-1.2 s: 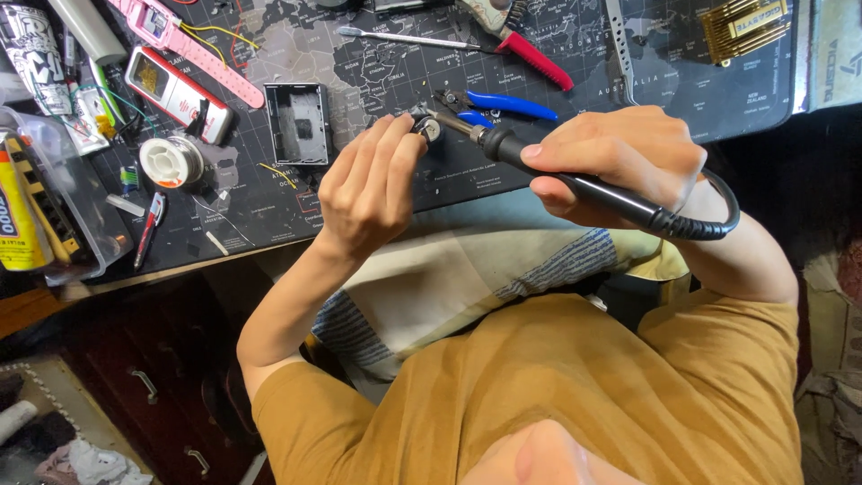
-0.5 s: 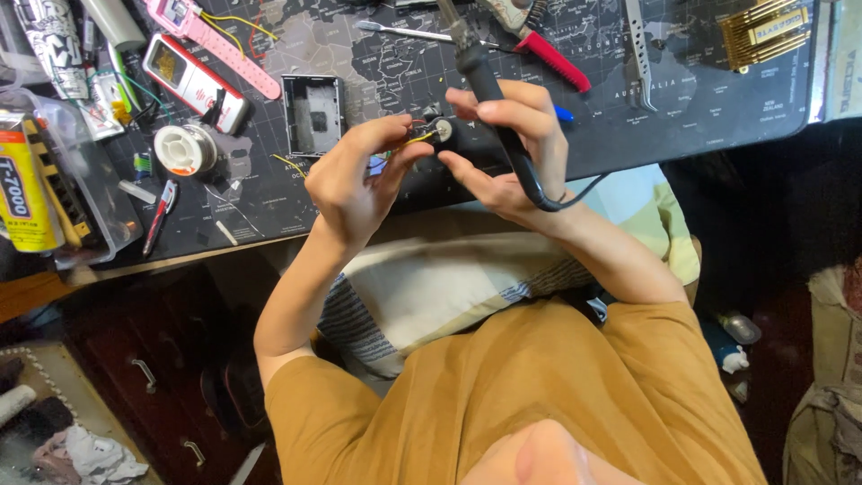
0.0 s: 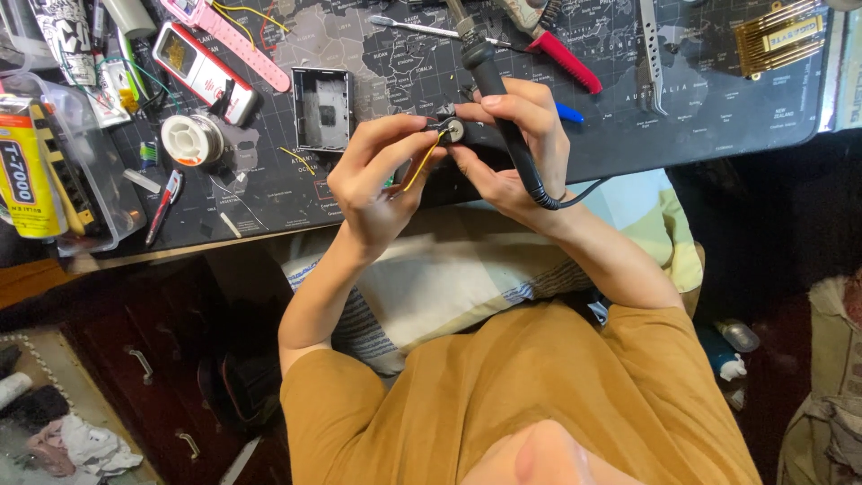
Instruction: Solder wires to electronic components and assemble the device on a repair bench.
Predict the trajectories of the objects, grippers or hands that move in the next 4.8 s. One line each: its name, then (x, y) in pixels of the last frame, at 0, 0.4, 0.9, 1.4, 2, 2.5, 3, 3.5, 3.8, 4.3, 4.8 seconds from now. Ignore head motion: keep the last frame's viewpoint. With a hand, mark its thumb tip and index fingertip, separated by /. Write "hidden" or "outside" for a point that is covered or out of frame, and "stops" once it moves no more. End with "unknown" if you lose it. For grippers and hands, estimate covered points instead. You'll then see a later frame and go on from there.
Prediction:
black soldering iron: (500, 110) (503, 109) (598, 145) (590, 179) (567, 178) (578, 183) (600, 175) (581, 185) (577, 192) (571, 189) (584, 181)
left hand: (437, 144)/(431, 135) (435, 139)/(437, 130) (436, 143)/(437, 135) (438, 135)/(438, 125) (441, 135)/(436, 125) (436, 132)/(434, 122) (437, 133)/(435, 125) (431, 129)/(436, 123) (429, 128)/(435, 124) (428, 122)/(440, 118) (431, 117)/(443, 113)
right hand: (455, 137)/(489, 105) (455, 141)/(494, 106) (603, 165)/(608, 132) (561, 175)/(570, 163) (534, 166)/(544, 161) (548, 171)/(554, 161) (576, 163)/(580, 152) (550, 175)/(556, 166) (541, 190)/(546, 174) (536, 185)/(543, 169) (547, 169)/(557, 161)

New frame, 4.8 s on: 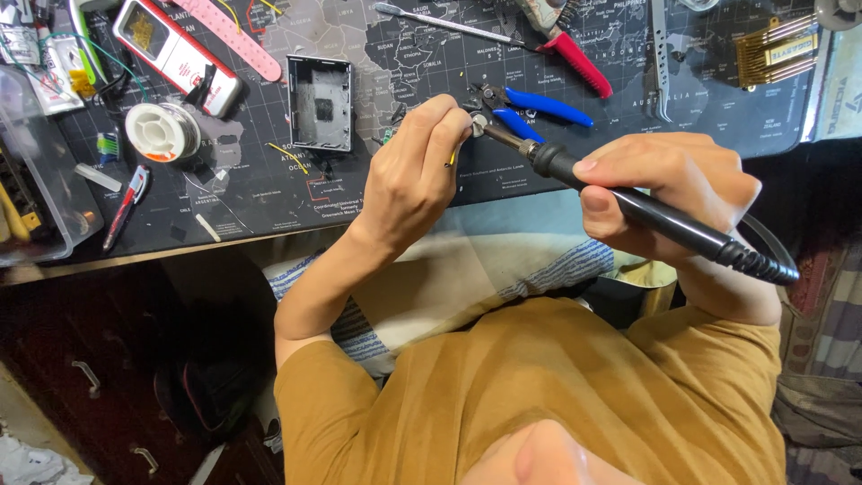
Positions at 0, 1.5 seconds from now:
black soldering iron: (624, 198) (783, 212)
right hand: (587, 185)/(593, 176) (782, 234)/(782, 181)

